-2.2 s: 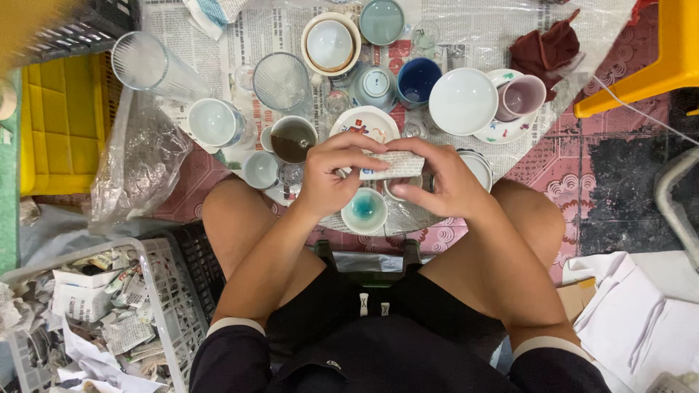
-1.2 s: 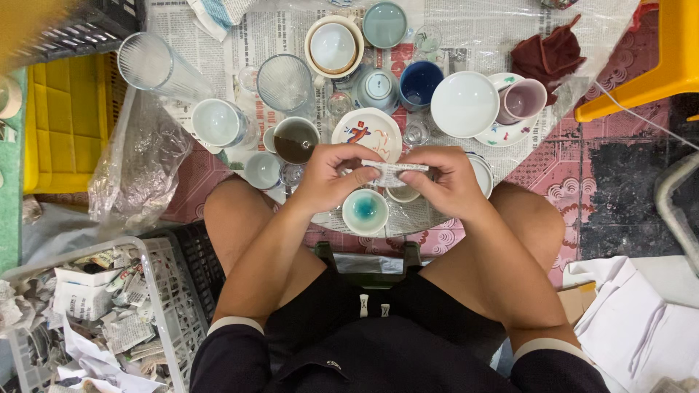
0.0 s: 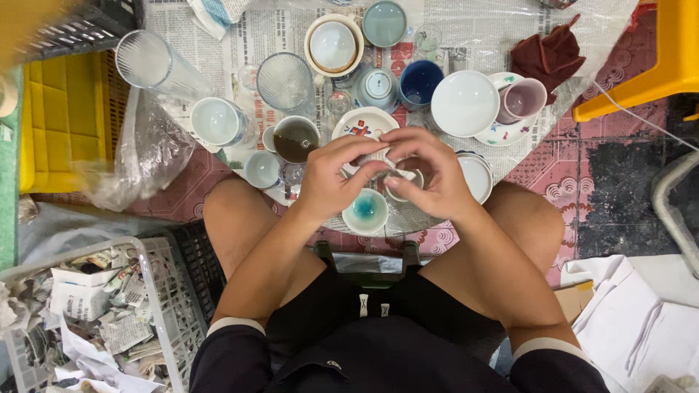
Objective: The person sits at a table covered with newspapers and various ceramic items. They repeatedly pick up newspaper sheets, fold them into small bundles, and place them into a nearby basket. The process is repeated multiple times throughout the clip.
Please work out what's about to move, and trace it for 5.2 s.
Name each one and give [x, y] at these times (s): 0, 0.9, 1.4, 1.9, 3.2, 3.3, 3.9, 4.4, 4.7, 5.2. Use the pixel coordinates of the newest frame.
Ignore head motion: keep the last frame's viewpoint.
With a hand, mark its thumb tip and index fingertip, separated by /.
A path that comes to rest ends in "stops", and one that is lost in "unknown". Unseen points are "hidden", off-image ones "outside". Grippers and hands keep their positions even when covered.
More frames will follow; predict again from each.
small folded newspaper piece: [384, 165] [387, 185] [391, 190] [386, 181] hidden hidden hidden hidden hidden hidden
left hand: [382, 166]/[380, 146] [384, 193]/[368, 190] [395, 195]/[381, 197] [389, 187]/[394, 177] [150, 295]/[145, 296] [156, 289]/[153, 290] [147, 297]/[151, 286] [373, 195]/[393, 180] [305, 115]/[327, 128] [266, 87]/[293, 98]
right hand: [390, 181]/[391, 160] [396, 181]/[396, 181] [396, 184]/[398, 188] [392, 174]/[396, 179] [234, 386]/[226, 392] [233, 385]/[227, 392] [288, 331]/[279, 332] [369, 236]/[357, 212] [360, 151]/[345, 142] [262, 1]/outside

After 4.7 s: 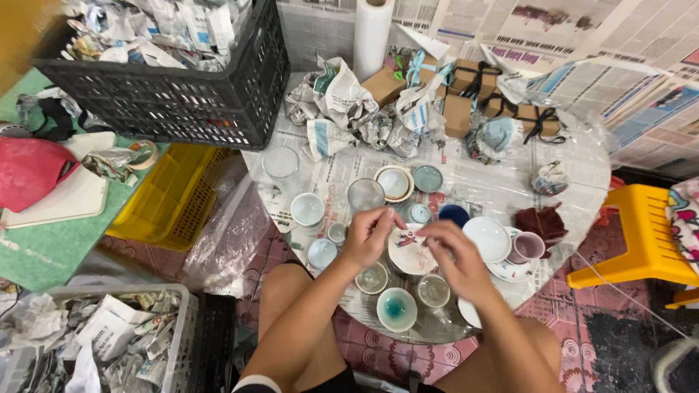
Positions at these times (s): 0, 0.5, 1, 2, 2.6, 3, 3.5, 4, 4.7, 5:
newspaper sheet with blue panels and a photo: [339, 115] [339, 115] [336, 102] [338, 102] [381, 173] [397, 201] [396, 202] [394, 205] [398, 207] [402, 209]
left hand: [394, 213]/[403, 225] [383, 190]/[393, 200] [373, 184]/[386, 185] [375, 181]/[388, 185] [395, 220]/[406, 228] [377, 230]/[382, 230] [370, 237]/[384, 222] [365, 240]/[378, 222] [369, 244]/[379, 226] [375, 248]/[382, 227]
right hand: [429, 242]/[419, 234] [364, 146]/[355, 140] [361, 154]/[352, 150] [374, 126]/[371, 125] [405, 227]/[404, 222] [470, 245]/[464, 233] outside outside outside outside

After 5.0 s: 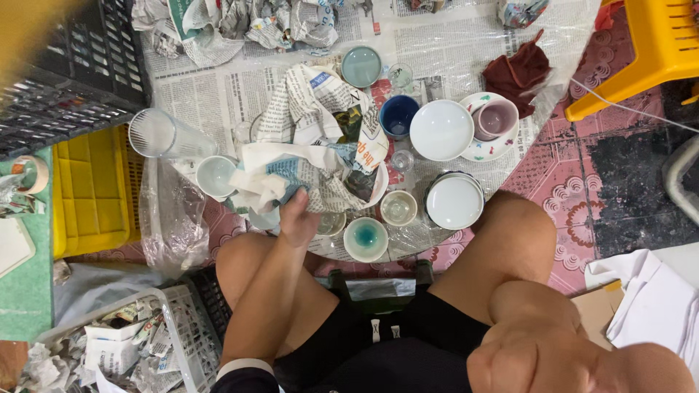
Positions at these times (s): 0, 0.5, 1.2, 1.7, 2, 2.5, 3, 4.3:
newspaper sheet with blue panels and a photo: [311, 144] [313, 143] [328, 158] [342, 149] [335, 140] [320, 140] [334, 151] [356, 148]
left hand: [301, 197]/[305, 167] [302, 191]/[307, 165] [345, 199]/[344, 193] [317, 197]/[321, 174] [319, 190]/[322, 169] [316, 183]/[318, 160] [343, 194]/[337, 170] [283, 162]/[290, 140]
right hand: [597, 381]/outside [501, 290]/[484, 285] [392, 138]/[395, 129] [420, 110]/[432, 97] [410, 131]/[423, 114] [387, 166]/[399, 165] [389, 155]/[400, 133] [420, 146]/[429, 108]

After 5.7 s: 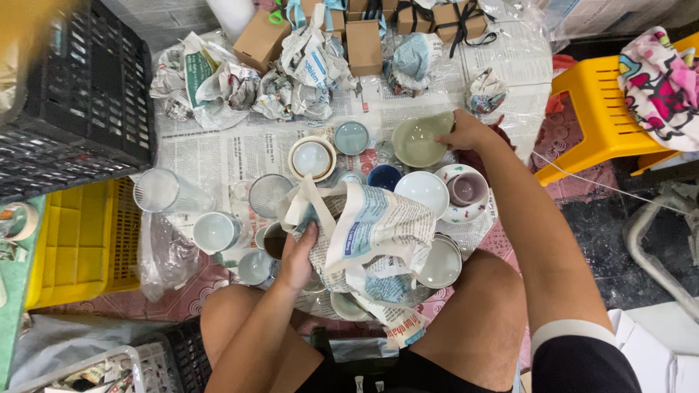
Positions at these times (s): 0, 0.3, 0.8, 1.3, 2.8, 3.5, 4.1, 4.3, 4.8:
newspaper sheet with blue panels and a photo: [366, 240] [357, 215] [354, 232] [348, 236] [336, 265] [362, 269] [348, 260] [356, 255] [351, 264]
left hand: [311, 226]/[317, 206] [306, 219]/[313, 199] [346, 276]/[337, 228] [234, 231]/[267, 204] [276, 245]/[270, 218] [294, 253]/[288, 230] [256, 233]/[249, 243] [285, 270]/[261, 218] [262, 228]/[262, 214]
right hand: [437, 142]/[440, 130] [451, 121]/[457, 97] [390, 208]/[383, 188] [459, 199]/[449, 193] [396, 240]/[389, 224] [432, 217]/[428, 201] [438, 230]/[444, 241] [441, 212]/[446, 227] [429, 220]/[433, 218]

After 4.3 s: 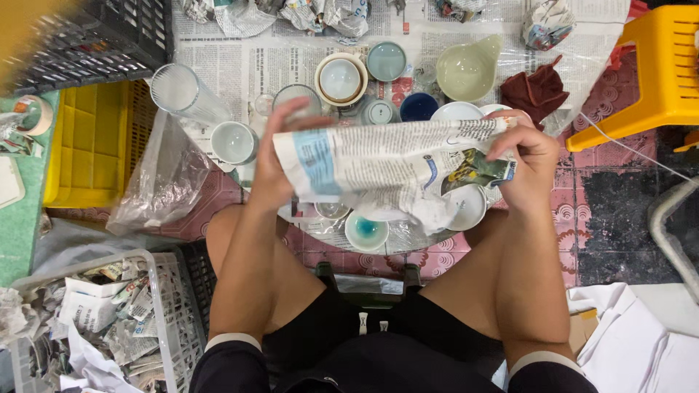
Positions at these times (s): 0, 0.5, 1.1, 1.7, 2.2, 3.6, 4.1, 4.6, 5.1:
newspaper sheet with blue panels and a photo: [393, 169] [384, 182] [394, 174] [406, 185] [403, 277] [405, 296] [378, 290] [364, 318] [357, 262]
left hand: [321, 174]/[302, 116] [298, 133]/[297, 121] [263, 148]/[308, 118] [326, 160]/[316, 153] [396, 304]/[397, 269] [187, 318]/[301, 298] outside/[285, 369] [331, 285]/[329, 275] [315, 293]/[309, 268]
right hand: [488, 137]/[491, 153] [474, 144]/[480, 141] [491, 142]/[498, 140] [474, 168]/[514, 123] [437, 285]/[437, 275] [488, 264]/[485, 258] [456, 262]/[452, 259] [428, 257]/[427, 249] [416, 248]/[423, 235]

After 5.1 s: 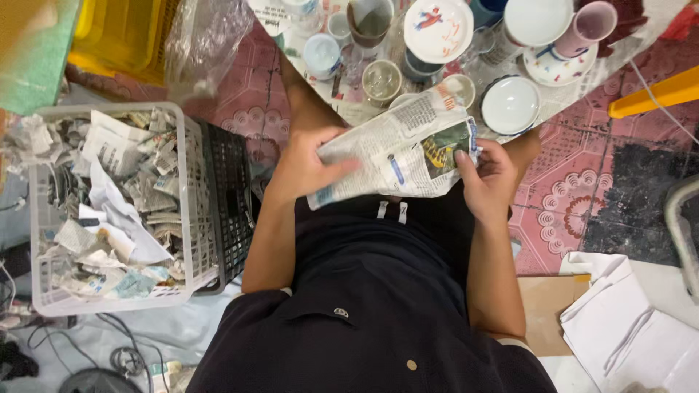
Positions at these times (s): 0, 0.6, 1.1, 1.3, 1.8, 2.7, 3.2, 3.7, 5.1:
newspaper sheet with blue panels and a photo: [399, 151] [444, 174] [439, 189] [446, 199] [443, 150] [425, 162] [417, 163] [410, 162] [397, 206]
left hand: [356, 165]/[352, 141] [395, 204]/[406, 181] [398, 215]/[409, 196] [401, 227]/[413, 213] [392, 189]/[393, 162] [371, 160]/[378, 150] [367, 159]/[370, 147] [359, 158]/[365, 149] [382, 167]/[380, 145]
right hand: [460, 153]/[469, 140] [416, 175]/[413, 142] [423, 186]/[413, 153] [408, 186]/[402, 157] [442, 183]/[450, 169] [464, 165]/[479, 156] [449, 174]/[454, 158] [452, 173]/[449, 159] [426, 185]/[424, 175]

